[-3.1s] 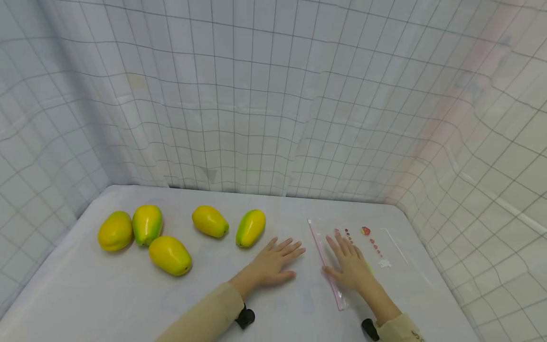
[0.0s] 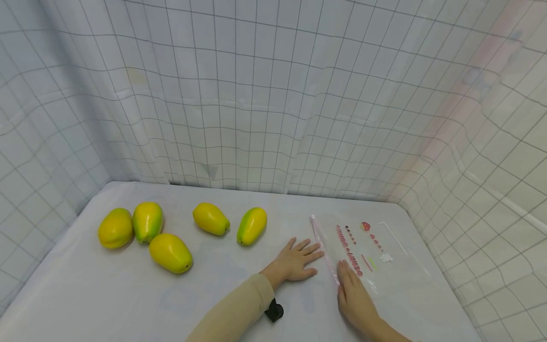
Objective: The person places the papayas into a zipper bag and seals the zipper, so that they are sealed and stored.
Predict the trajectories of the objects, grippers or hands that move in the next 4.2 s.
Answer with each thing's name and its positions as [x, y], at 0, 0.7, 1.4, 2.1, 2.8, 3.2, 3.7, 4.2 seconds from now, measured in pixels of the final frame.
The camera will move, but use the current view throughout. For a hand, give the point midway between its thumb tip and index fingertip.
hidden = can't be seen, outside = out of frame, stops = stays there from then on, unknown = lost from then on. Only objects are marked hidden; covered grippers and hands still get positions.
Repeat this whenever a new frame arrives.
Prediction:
right hand: [331, 274] [340, 263] [346, 262] stops

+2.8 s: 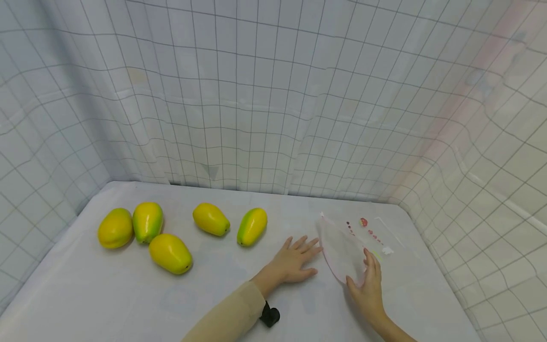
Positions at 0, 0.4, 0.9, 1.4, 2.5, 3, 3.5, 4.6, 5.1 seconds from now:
yellow papaya: [171, 254] [171, 254] [171, 254] [171, 254] [171, 252] [172, 249] [171, 249] [193, 240] [237, 239]
left hand: [311, 258] [292, 251] [251, 241] [211, 245] [169, 249] [164, 250] [162, 251] [181, 243] [224, 242]

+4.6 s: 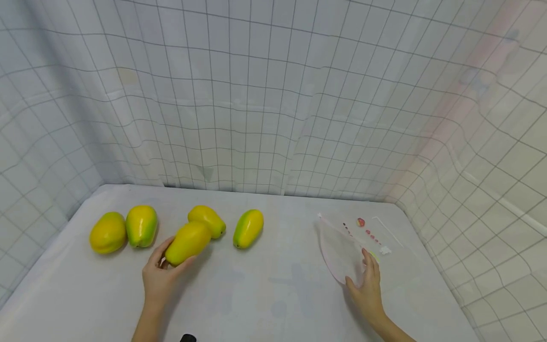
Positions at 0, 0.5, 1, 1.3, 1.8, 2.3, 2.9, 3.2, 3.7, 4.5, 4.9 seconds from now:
yellow papaya: [188, 243] [233, 241] [272, 249] [290, 252] [312, 257] [327, 260] [339, 259] [340, 258] [343, 256] [350, 257] [353, 257]
left hand: [176, 246] [220, 245] [259, 252] [277, 253] [302, 258] [316, 260] [328, 258] [329, 255] [324, 255] [331, 257] [333, 257]

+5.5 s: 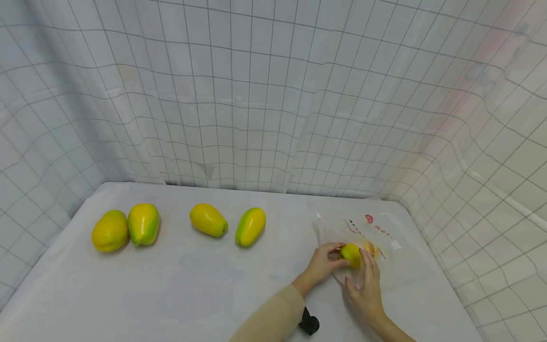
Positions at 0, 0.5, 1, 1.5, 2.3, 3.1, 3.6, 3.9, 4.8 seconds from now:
yellow papaya with green streak: [250, 227] [250, 227] [250, 227] [250, 227] [250, 227] [251, 227] [250, 227] [250, 227] [273, 232]
left hand: [339, 253] [336, 251] [319, 249] [289, 240] [242, 233] [237, 234] [238, 234] [237, 233] [257, 238]

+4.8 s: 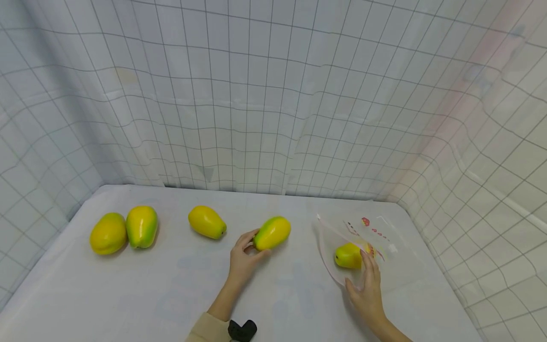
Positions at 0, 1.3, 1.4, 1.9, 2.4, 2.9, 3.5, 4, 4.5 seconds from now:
yellow papaya: [354, 256] [355, 255] [356, 255] [362, 255] [368, 254] [375, 252] [382, 253] [384, 256] [386, 256]
yellow papaya with green streak: [272, 234] [318, 258] [318, 259] [325, 261] [332, 260] [339, 257] [345, 258] [350, 258] [354, 257]
left hand: [256, 239] [300, 260] [301, 260] [308, 261] [316, 260] [321, 258] [327, 257] [330, 259] [332, 257]

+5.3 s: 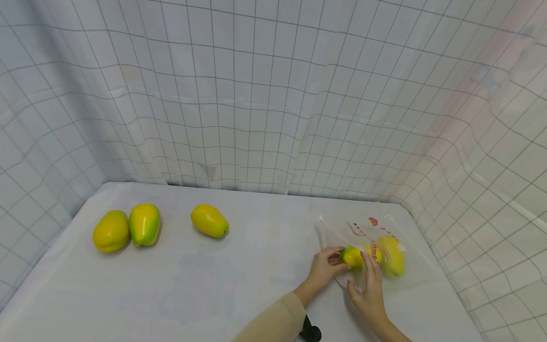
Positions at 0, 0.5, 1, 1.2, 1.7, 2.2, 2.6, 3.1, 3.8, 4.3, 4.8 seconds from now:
left hand: [339, 257] [334, 256] [307, 245] [291, 240] [250, 228] [204, 225] [172, 224] [123, 226] [94, 234] [95, 233] [100, 232]

